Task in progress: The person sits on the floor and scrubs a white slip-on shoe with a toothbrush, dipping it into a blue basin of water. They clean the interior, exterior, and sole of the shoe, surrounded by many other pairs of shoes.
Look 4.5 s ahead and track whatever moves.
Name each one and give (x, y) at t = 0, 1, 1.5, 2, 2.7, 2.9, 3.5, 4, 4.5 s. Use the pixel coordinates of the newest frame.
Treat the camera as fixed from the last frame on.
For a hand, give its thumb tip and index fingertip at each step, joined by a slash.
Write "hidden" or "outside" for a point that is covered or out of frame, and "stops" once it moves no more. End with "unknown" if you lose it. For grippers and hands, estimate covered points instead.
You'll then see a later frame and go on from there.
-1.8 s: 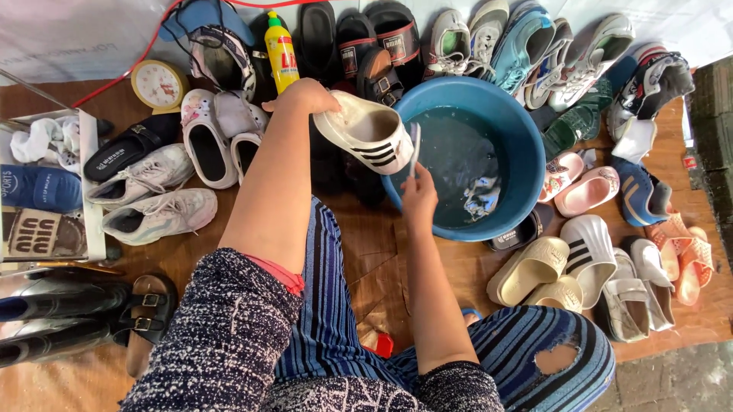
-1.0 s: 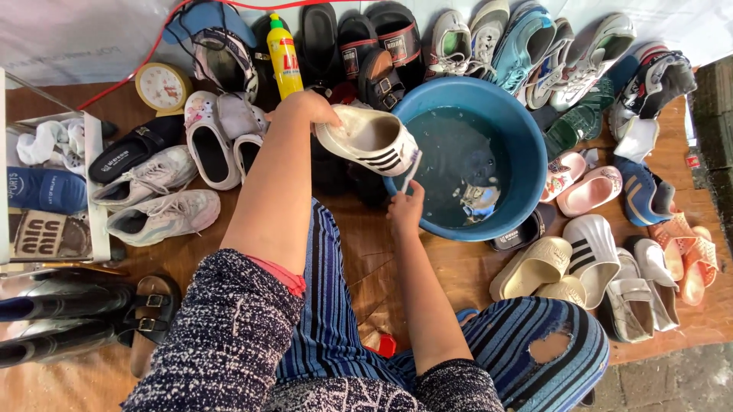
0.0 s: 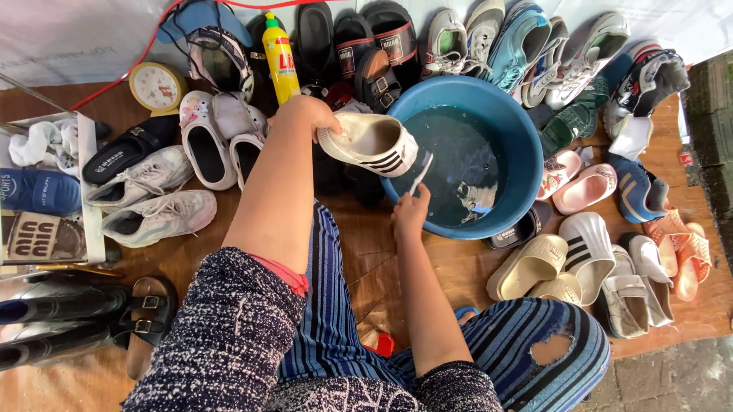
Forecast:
white slip-on shoe with black stripes: (370, 142) (372, 135) (373, 134) (375, 133) (379, 130) (378, 131) (377, 136) (378, 145) (372, 140)
white and purple toothbrush: (420, 174) (402, 168) (403, 169) (407, 170) (432, 174) (419, 146) (411, 165) (412, 172) (414, 174)
left hand: (341, 134)/(315, 119) (325, 123)/(339, 108) (321, 113)/(330, 104) (329, 111)/(339, 107) (332, 114)/(335, 113) (335, 121)/(337, 119) (340, 126)/(342, 126) (323, 163)/(336, 129) (304, 221)/(303, 226)
right hand: (408, 196)/(415, 183) (399, 190)/(401, 177) (401, 192)/(403, 179) (403, 192)/(406, 179) (439, 200)/(436, 185) (422, 182)/(423, 162) (410, 185)/(413, 170) (412, 199)/(417, 182) (413, 198)/(418, 181)

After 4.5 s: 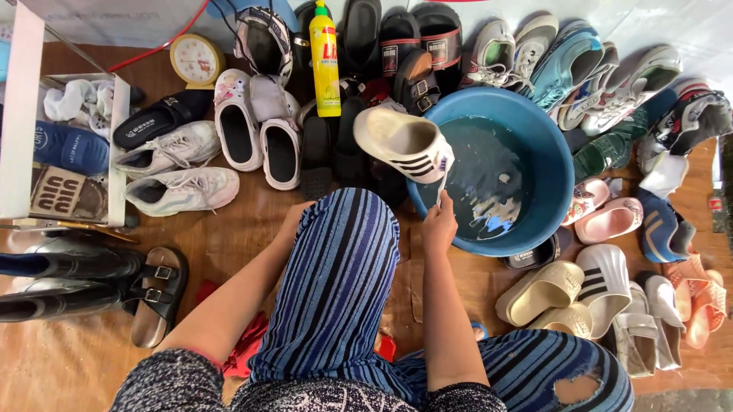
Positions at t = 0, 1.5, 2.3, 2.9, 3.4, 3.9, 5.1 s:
white and purple toothbrush: (441, 182) (463, 183) (438, 166) (441, 158) (449, 172) (451, 186) (456, 180)
left hand: (324, 215)/(323, 220) (388, 121)/(378, 126) (359, 136)/(358, 139) (357, 145)/(363, 139) (363, 133)/(360, 136) (357, 129)/(353, 135) (343, 145)/(346, 129)
right hand: (437, 207)/(445, 190) (467, 209)/(466, 196) (435, 190)/(439, 177) (437, 192)/(442, 177) (445, 200)/(450, 187) (454, 211)/(454, 199) (455, 207)/(456, 194)

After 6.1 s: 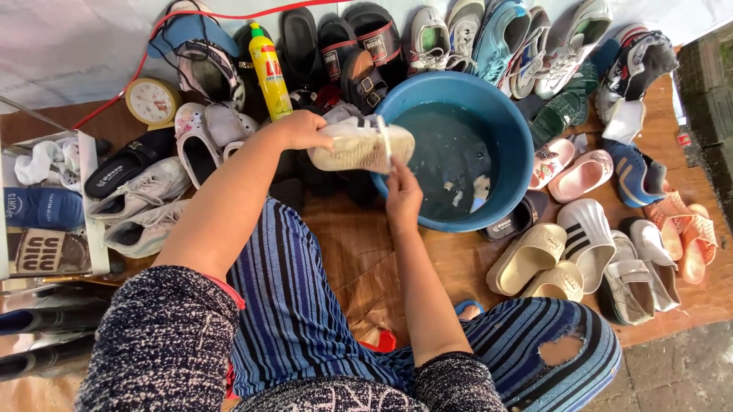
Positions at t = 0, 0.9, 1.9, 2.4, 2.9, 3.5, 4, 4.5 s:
white and purple toothbrush: (386, 141) (416, 150) (395, 139) (399, 147) (410, 154) (420, 192) (379, 152) (381, 153)
left hand: (334, 147)/(319, 142) (344, 147)/(332, 137) (353, 123)/(337, 124) (350, 134)/(337, 126) (342, 134)/(328, 124) (338, 133)/(324, 123) (342, 128)/(321, 117) (338, 131)/(319, 118)
right hand: (395, 175)/(396, 158) (418, 181)/(420, 168) (398, 177)/(401, 161) (399, 182)/(400, 167) (410, 184)/(410, 171) (439, 201)/(433, 198) (390, 184)/(387, 170) (392, 186)/(389, 172)

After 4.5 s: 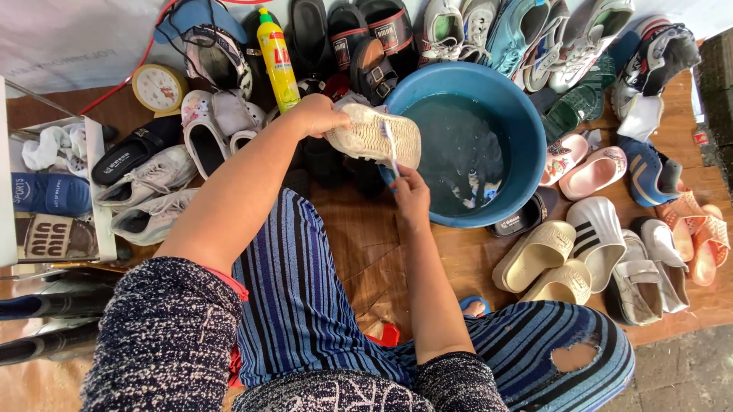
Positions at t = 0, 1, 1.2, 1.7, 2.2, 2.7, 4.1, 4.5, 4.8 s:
white and purple toothbrush: (392, 149) (405, 152) (410, 145) (396, 153) (405, 150) (435, 182) (392, 151) (423, 163) (419, 159)
right hand: (402, 182)/(399, 168) (427, 182)/(420, 169) (428, 179)/(421, 164) (412, 184)/(407, 172) (414, 181)/(411, 170) (455, 196)/(448, 193) (406, 183)/(402, 171) (426, 192)/(423, 184) (426, 186)/(422, 178)

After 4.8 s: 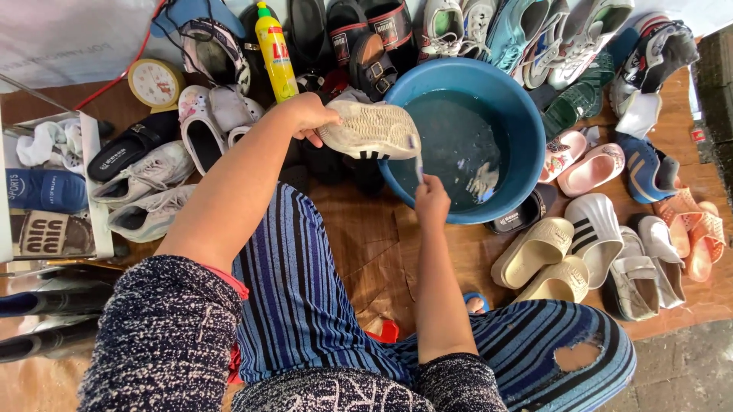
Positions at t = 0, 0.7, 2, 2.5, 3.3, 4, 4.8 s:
white and purple toothbrush: (418, 159) (439, 185) (391, 143) (401, 157) (385, 138) (382, 140) (376, 149)
right hand: (425, 186)/(421, 178) (450, 194)/(448, 194) (399, 177)/(396, 166) (410, 172)/(410, 166) (404, 168)/(400, 156) (396, 172)/(391, 162) (400, 174)/(394, 166)

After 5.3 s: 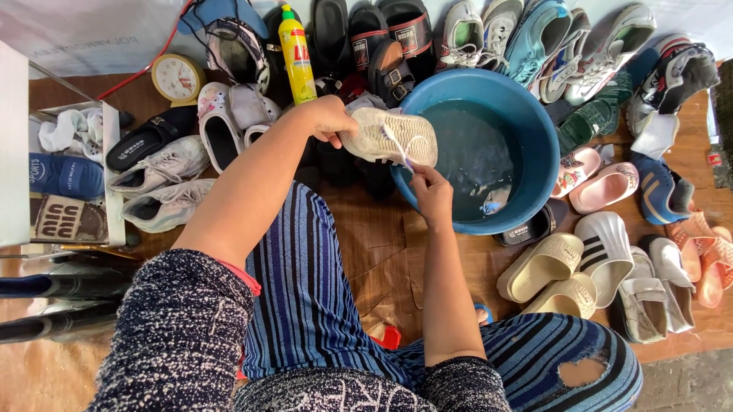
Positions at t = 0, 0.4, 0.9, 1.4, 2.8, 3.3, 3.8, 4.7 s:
white and purple toothbrush: (397, 148) (404, 157) (412, 154) (440, 167) (447, 173) (457, 159) (418, 159) (425, 168)
right hand: (415, 180)/(411, 169) (418, 185)/(412, 175) (422, 186)/(420, 176) (447, 195)/(443, 186) (457, 197)/(455, 192) (464, 188)/(462, 182) (431, 190)/(427, 180) (439, 195)/(435, 187)

